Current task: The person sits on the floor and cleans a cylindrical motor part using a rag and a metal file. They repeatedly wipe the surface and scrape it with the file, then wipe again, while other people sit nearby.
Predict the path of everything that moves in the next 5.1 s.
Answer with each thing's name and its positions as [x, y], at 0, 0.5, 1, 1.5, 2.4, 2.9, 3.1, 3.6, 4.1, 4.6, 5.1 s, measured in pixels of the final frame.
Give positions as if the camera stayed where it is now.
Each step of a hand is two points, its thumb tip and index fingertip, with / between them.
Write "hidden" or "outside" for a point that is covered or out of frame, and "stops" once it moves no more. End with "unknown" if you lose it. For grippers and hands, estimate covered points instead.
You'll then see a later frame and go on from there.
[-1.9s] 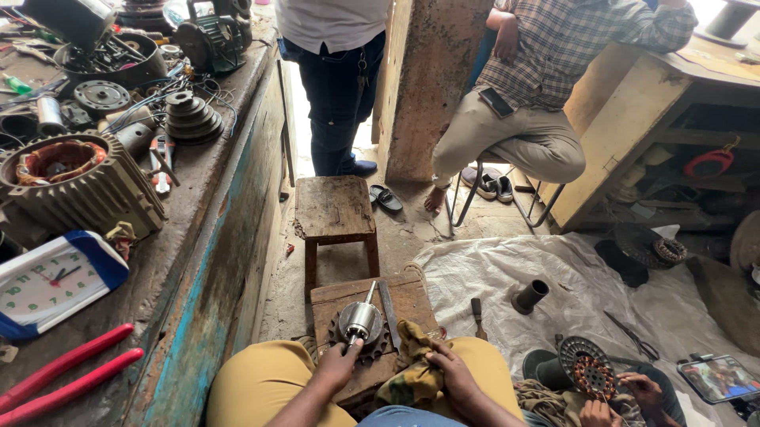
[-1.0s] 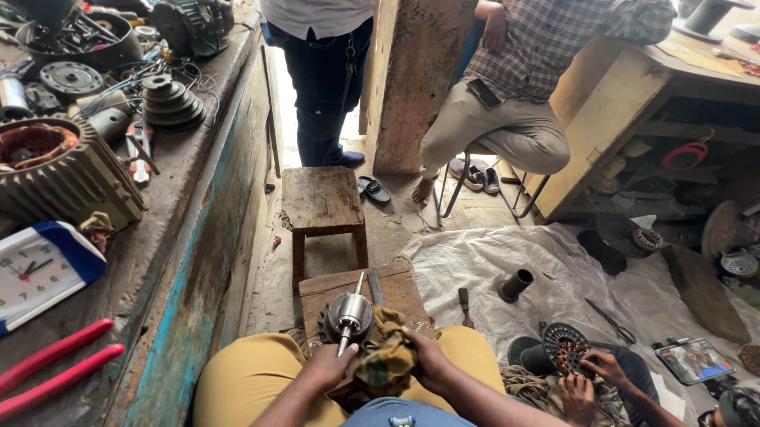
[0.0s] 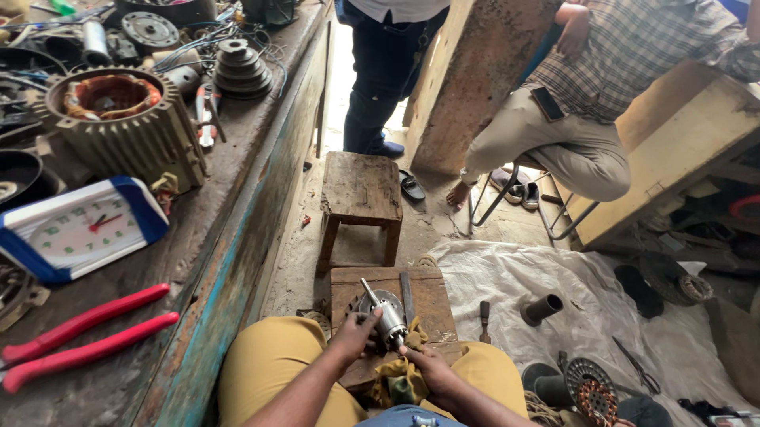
silver cylindrical motor rotor with shaft: [389, 319] [369, 324] [365, 321] [367, 319] [380, 321] stops
dirty yellow rag: [403, 372] [395, 338] [389, 328] [395, 323] [400, 323] [408, 335] [410, 334] [413, 338] [414, 341] stops
left hand: [377, 308]/[371, 318] [368, 305]/[373, 319] [364, 305]/[368, 314] [370, 306]/[376, 321] [370, 307]/[379, 319] [377, 306]/[373, 296] [377, 303]/[379, 306] [389, 308]/[380, 302] [387, 312]/[376, 299] stops
right hand: [404, 350]/[397, 351] [393, 363]/[398, 333] [389, 346]/[395, 317] [393, 345]/[399, 334] [400, 339]/[393, 320] [388, 350]/[392, 343] [397, 344]/[401, 336] [390, 351]/[389, 342] stops

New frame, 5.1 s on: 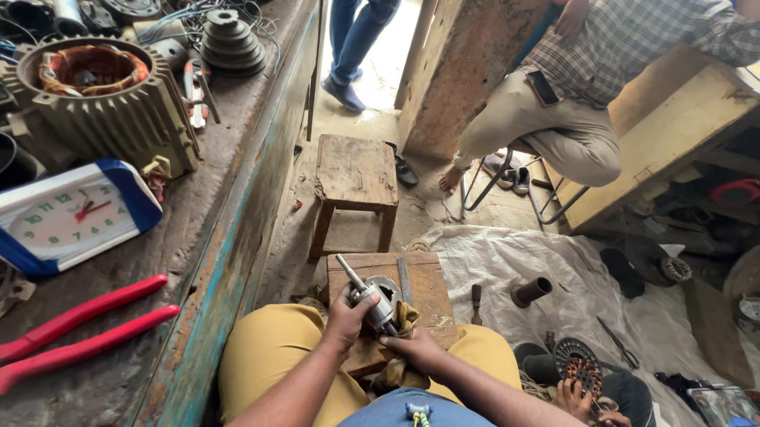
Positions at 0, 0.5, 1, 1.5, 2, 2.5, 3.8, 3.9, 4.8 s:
silver cylindrical motor rotor with shaft: [375, 306] [358, 292] [371, 295] [386, 289] [382, 281] [374, 295] stops
dirty yellow rag: [403, 332] [427, 344] [408, 332] [403, 349] [420, 330] [431, 310] [424, 356] [424, 354] [415, 353]
left hand: [376, 296]/[369, 285] [361, 280]/[348, 276] [376, 288]/[359, 274] [394, 317]/[370, 270] [386, 306]/[363, 268] [351, 302]/[340, 285] [344, 342]/[340, 329] [342, 341]/[337, 328] [341, 344]/[335, 331]
right hand: [384, 340]/[381, 333] [418, 331]/[417, 333] [394, 346]/[395, 342] [397, 337]/[392, 342] [410, 325]/[404, 327] [422, 300]/[424, 308] [419, 341]/[419, 335] [418, 342]/[418, 336] [409, 344]/[411, 342]

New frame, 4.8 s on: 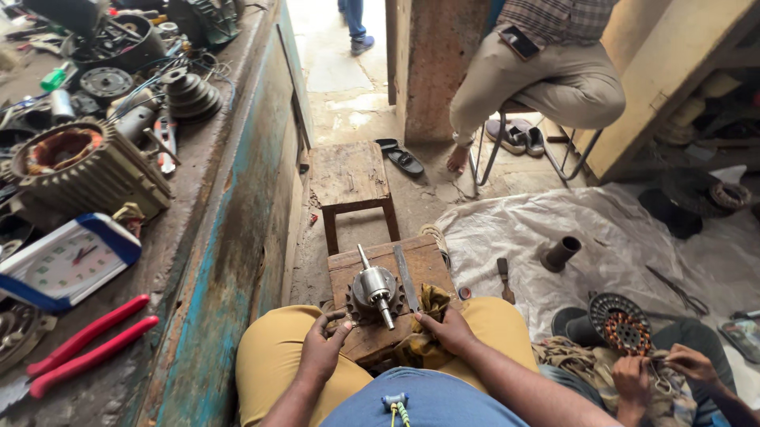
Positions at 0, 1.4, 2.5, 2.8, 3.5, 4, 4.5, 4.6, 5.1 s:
left hand: [349, 325]/[345, 315] [386, 314]/[374, 315] [390, 311]/[379, 316] [391, 309]/[391, 317] [395, 313]/[390, 319] [395, 312]/[390, 315] [394, 308]/[391, 312] [392, 305]/[394, 311] [387, 299]/[395, 309]

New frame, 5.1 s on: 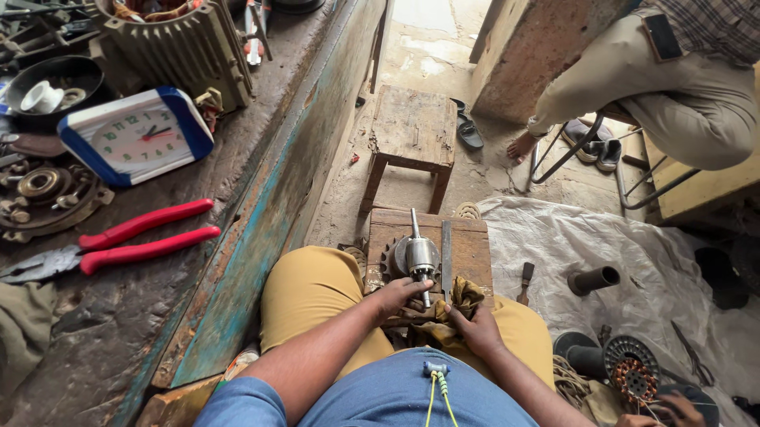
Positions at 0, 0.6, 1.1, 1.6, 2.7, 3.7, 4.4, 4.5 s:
dirty yellow rag: [455, 306] [455, 305] [453, 305] [454, 304] [460, 304] [472, 318] [476, 336] [476, 335]
left hand: [431, 282]/[430, 292] [430, 285]/[426, 294] [427, 280]/[425, 295] [425, 279]/[416, 289] [421, 278]/[410, 286] [409, 278]/[398, 276] [408, 277]/[393, 264] [408, 276]/[389, 262]
right hand: [448, 309]/[449, 315] [447, 310]/[451, 307] [447, 309]/[450, 309] [447, 308]/[451, 312] [448, 309]/[453, 305] [461, 325]/[470, 310] [478, 348]/[488, 327] [476, 348]/[487, 328]

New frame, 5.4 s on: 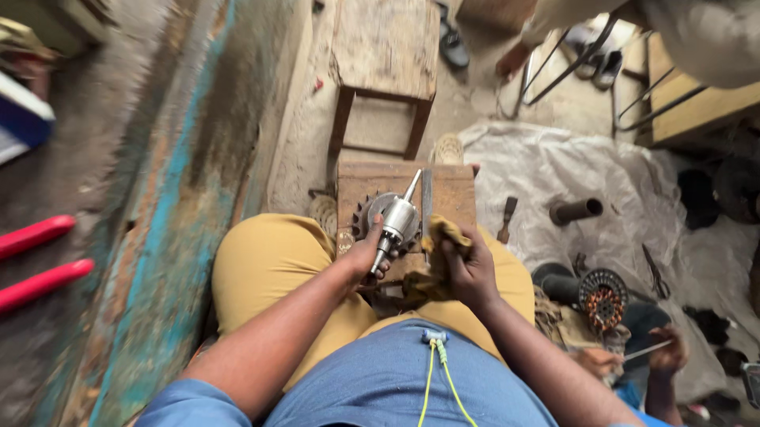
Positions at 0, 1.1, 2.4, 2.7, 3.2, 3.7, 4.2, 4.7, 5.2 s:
dirty yellow rag: [436, 256] [386, 223] [397, 241] [390, 245] [394, 267] [419, 277] stops
left hand: [376, 216]/[393, 257] [367, 215]/[393, 250] [376, 207]/[385, 251] [367, 203]/[383, 249] [372, 207]/[391, 248] [393, 237]/[380, 242] [387, 232]/[382, 252] [393, 234]/[395, 254] [404, 251]/[396, 260]
right hand: [446, 242]/[446, 227] [387, 216]/[384, 202] [383, 197]/[376, 177] [373, 217]/[375, 174] [392, 256]/[398, 215] [435, 270]/[442, 241] [437, 266]/[443, 240] [437, 257]/[443, 235] [433, 257]/[441, 234]

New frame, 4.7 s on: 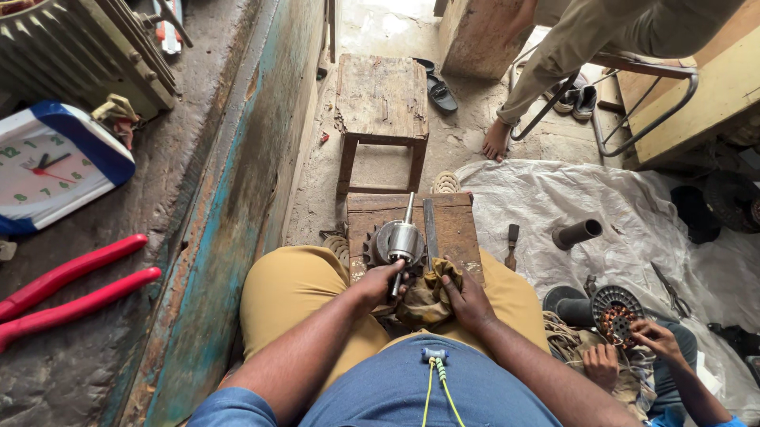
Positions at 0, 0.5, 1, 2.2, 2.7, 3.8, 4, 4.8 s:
dirty yellow rag: [429, 294] [428, 293] [431, 294] [427, 292] [418, 258] [396, 255] [406, 278] [393, 267]
left hand: [401, 261]/[406, 279] [414, 276]/[408, 286] [411, 276]/[402, 280] [393, 252]/[406, 277] [390, 246]/[404, 274] [386, 248]/[396, 279] [384, 246]/[391, 277] [381, 243]/[395, 280]
right hand: [444, 277]/[448, 257] [440, 277]/[446, 257] [432, 293]/[455, 249] [433, 301]/[439, 251] [418, 244]/[420, 223] [395, 259]/[388, 236] [390, 242]/[384, 225] [394, 267]/[390, 234]

